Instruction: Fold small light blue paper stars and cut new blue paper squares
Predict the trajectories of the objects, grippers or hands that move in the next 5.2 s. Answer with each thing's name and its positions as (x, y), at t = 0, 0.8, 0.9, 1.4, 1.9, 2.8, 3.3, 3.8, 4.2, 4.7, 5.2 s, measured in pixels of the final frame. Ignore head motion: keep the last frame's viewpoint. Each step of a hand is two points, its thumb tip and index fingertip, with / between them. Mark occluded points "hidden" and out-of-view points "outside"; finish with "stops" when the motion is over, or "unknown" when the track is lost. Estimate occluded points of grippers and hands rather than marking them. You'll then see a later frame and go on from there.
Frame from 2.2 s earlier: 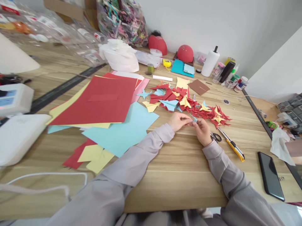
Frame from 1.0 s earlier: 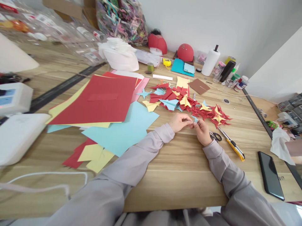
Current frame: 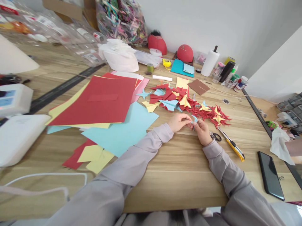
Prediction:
small light blue paper star: (194, 120) (195, 119) (195, 119) (194, 120) (194, 120) (194, 121) (193, 122) (193, 122) (193, 125) (193, 128) (192, 121)
left hand: (194, 122)/(192, 123) (193, 120)/(191, 121) (193, 119)/(190, 122) (193, 121)/(191, 122) (195, 126)/(192, 121) (192, 124)/(189, 125) (193, 126)/(189, 125) (194, 125)/(190, 124) (193, 127)/(192, 127) (195, 128)/(192, 128) (194, 124)/(191, 122)

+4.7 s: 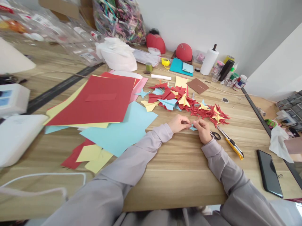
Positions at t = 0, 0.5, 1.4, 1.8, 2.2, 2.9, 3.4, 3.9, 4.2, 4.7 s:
small light blue paper star: (193, 127) (191, 120) (193, 119) (192, 120) (193, 117) (190, 118) stops
left hand: (194, 127)/(191, 127) (193, 123)/(190, 121) (190, 114)/(189, 118) (192, 119)/(192, 117) (192, 121)/(194, 112) (191, 120)/(191, 115) (191, 120)/(191, 117) stops
right hand: (193, 122)/(194, 127) (192, 122)/(193, 122) (193, 121)/(195, 123) (193, 121)/(194, 120) (195, 119)/(199, 116) (194, 121)/(196, 117) (193, 121)/(196, 120) (193, 120)/(195, 122) (192, 120)/(192, 121) (191, 121)/(192, 122)

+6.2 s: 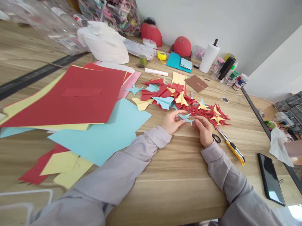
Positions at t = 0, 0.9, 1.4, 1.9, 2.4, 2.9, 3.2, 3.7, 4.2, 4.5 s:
left hand: (188, 121)/(187, 112) (189, 122)/(186, 118) (189, 122)/(186, 119) (189, 122)/(186, 119) (189, 122)/(186, 119) (189, 123)/(187, 119) (189, 122)/(186, 119) (189, 124)/(188, 122) (187, 120)/(185, 117) (188, 120)/(187, 114)
right hand: (196, 120)/(195, 118) (190, 123)/(189, 119) (190, 123)/(189, 121) (190, 123)/(189, 121) (189, 123)/(190, 121) (190, 123)/(190, 122) (197, 118)/(194, 118) (198, 117)/(195, 124) (191, 122)/(191, 128) (191, 123)/(192, 128)

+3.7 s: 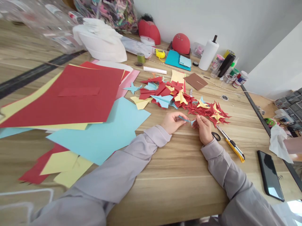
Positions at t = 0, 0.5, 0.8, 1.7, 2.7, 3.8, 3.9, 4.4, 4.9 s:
small light blue paper star: (187, 120) (187, 116) (187, 115) (189, 117) (187, 117) (183, 120) (183, 121) (184, 126) (184, 127)
left hand: (188, 122)/(187, 120) (187, 118)/(185, 115) (187, 118)/(187, 112) (189, 118)/(188, 115) (187, 118)/(184, 117) (184, 126)/(189, 123) (184, 126)/(189, 124) (186, 128)/(189, 125) (187, 129)/(188, 126)
right hand: (198, 115)/(195, 122) (190, 120)/(191, 126) (190, 121)/(192, 126) (188, 123)/(187, 122) (189, 121)/(186, 125) (186, 127)/(184, 130) (186, 128)/(184, 130) (188, 128)/(185, 125) (188, 127)/(186, 126)

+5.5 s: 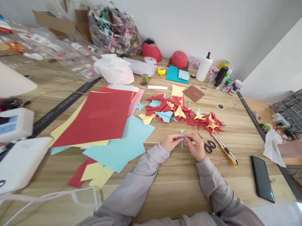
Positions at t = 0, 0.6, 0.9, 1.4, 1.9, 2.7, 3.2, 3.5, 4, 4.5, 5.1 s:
small light blue paper star: (182, 138) (183, 135) (185, 135) (183, 132) (182, 132) (183, 132) (183, 133) stops
black-handled scissors: (207, 144) (207, 144) (207, 144) (206, 143) (205, 145) (194, 154) stops
right hand: (187, 138)/(184, 137) (187, 141)/(184, 140) (189, 142)/(185, 141) (210, 146)/(209, 144) (207, 149)/(209, 146) (196, 156)/(188, 153) (190, 154)/(185, 154) stops

